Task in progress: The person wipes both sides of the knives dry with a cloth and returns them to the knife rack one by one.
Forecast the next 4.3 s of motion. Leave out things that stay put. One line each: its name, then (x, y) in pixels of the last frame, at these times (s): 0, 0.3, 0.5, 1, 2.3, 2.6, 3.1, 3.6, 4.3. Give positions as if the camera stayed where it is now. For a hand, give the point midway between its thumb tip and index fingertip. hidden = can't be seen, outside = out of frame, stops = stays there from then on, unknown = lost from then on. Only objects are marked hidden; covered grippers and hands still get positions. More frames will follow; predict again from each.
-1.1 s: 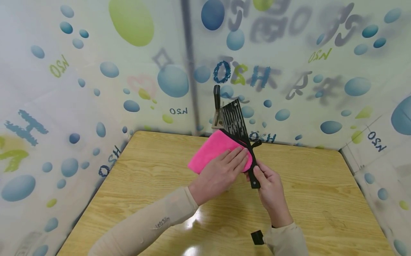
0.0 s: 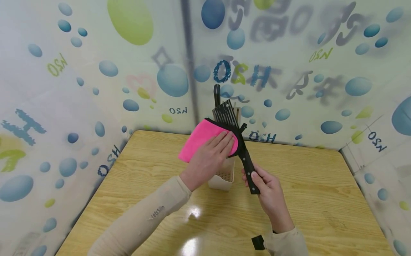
pink cloth with black trim: (207, 142) (203, 138) (199, 137) (193, 132) (200, 136) (203, 140) (210, 146) (215, 151) (214, 151)
black-handled cleaver with striped blade: (236, 143) (234, 145) (234, 146) (232, 148) (232, 150) (233, 150) (237, 147) (240, 139) (242, 137)
left hand: (225, 145) (219, 140) (215, 135) (209, 129) (214, 132) (220, 138) (229, 148) (235, 156) (235, 156)

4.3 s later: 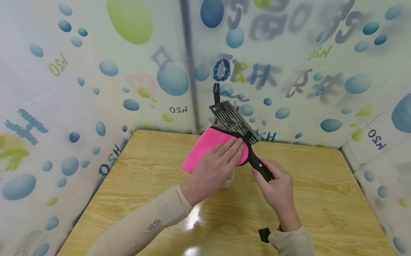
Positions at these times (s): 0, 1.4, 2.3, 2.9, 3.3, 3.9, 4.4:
pink cloth with black trim: (214, 149) (213, 152) (204, 148) (208, 145) (207, 146) (204, 146) (200, 142)
black-handled cleaver with striped blade: (241, 136) (239, 140) (230, 146) (228, 147) stops
left hand: (234, 154) (236, 160) (224, 147) (229, 148) (228, 147) (224, 141) (217, 136)
right hand: (251, 165) (246, 167) (241, 172) (239, 172) (238, 173) stops

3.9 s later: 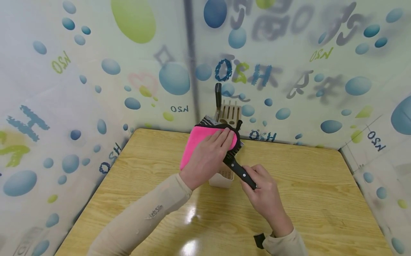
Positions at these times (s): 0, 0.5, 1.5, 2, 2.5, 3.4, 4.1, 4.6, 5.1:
pink cloth with black trim: (205, 145) (202, 141) (193, 132) (191, 130) (197, 136) (205, 144) (211, 147) (208, 145) (199, 140)
left hand: (226, 141) (219, 136) (206, 122) (203, 121) (209, 127) (220, 136) (227, 140) (224, 140) (213, 132)

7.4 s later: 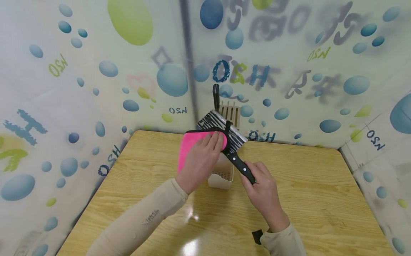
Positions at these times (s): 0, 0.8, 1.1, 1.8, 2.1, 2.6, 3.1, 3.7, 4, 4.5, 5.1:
pink cloth with black trim: (200, 149) (202, 151) (199, 147) (190, 140) (186, 138) (189, 138) (198, 144) (206, 150) (209, 152) (208, 147) (200, 138)
left hand: (215, 142) (218, 144) (214, 140) (203, 132) (198, 129) (203, 130) (213, 137) (224, 144) (226, 146) (225, 143) (213, 131)

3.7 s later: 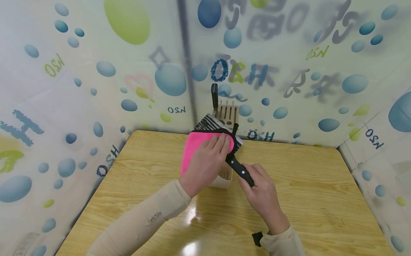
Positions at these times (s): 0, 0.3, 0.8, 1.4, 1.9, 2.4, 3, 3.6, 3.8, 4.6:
pink cloth with black trim: (204, 150) (207, 152) (207, 147) (199, 138) (196, 137) (207, 146) (216, 156) (219, 158) (215, 155) (205, 143)
left hand: (222, 144) (224, 146) (223, 142) (211, 131) (210, 130) (224, 145) (233, 156) (235, 161) (232, 157) (220, 142)
right hand: (237, 170) (238, 170) (240, 169) (243, 169) (244, 169) (243, 168) (242, 167) (243, 167) (243, 167) (246, 171)

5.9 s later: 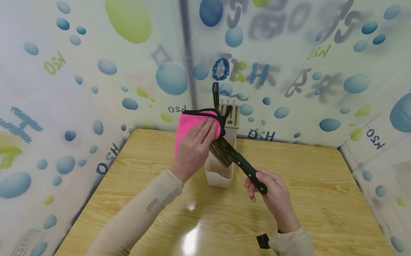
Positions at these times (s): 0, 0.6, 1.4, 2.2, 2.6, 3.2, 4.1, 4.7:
pink cloth with black trim: (196, 133) (209, 142) (220, 154) (215, 152) (208, 147) (198, 142) (183, 130) (174, 139)
black-handled cleaver with striped blade: (228, 154) (231, 151) (231, 149) (231, 150) (230, 152) (228, 155) (229, 156) (239, 148)
left hand: (208, 128) (225, 141) (237, 158) (231, 155) (222, 147) (209, 138) (192, 128) (180, 137)
right hand: (248, 173) (248, 171) (247, 168) (248, 169) (247, 170) (246, 175) (253, 172) (262, 168)

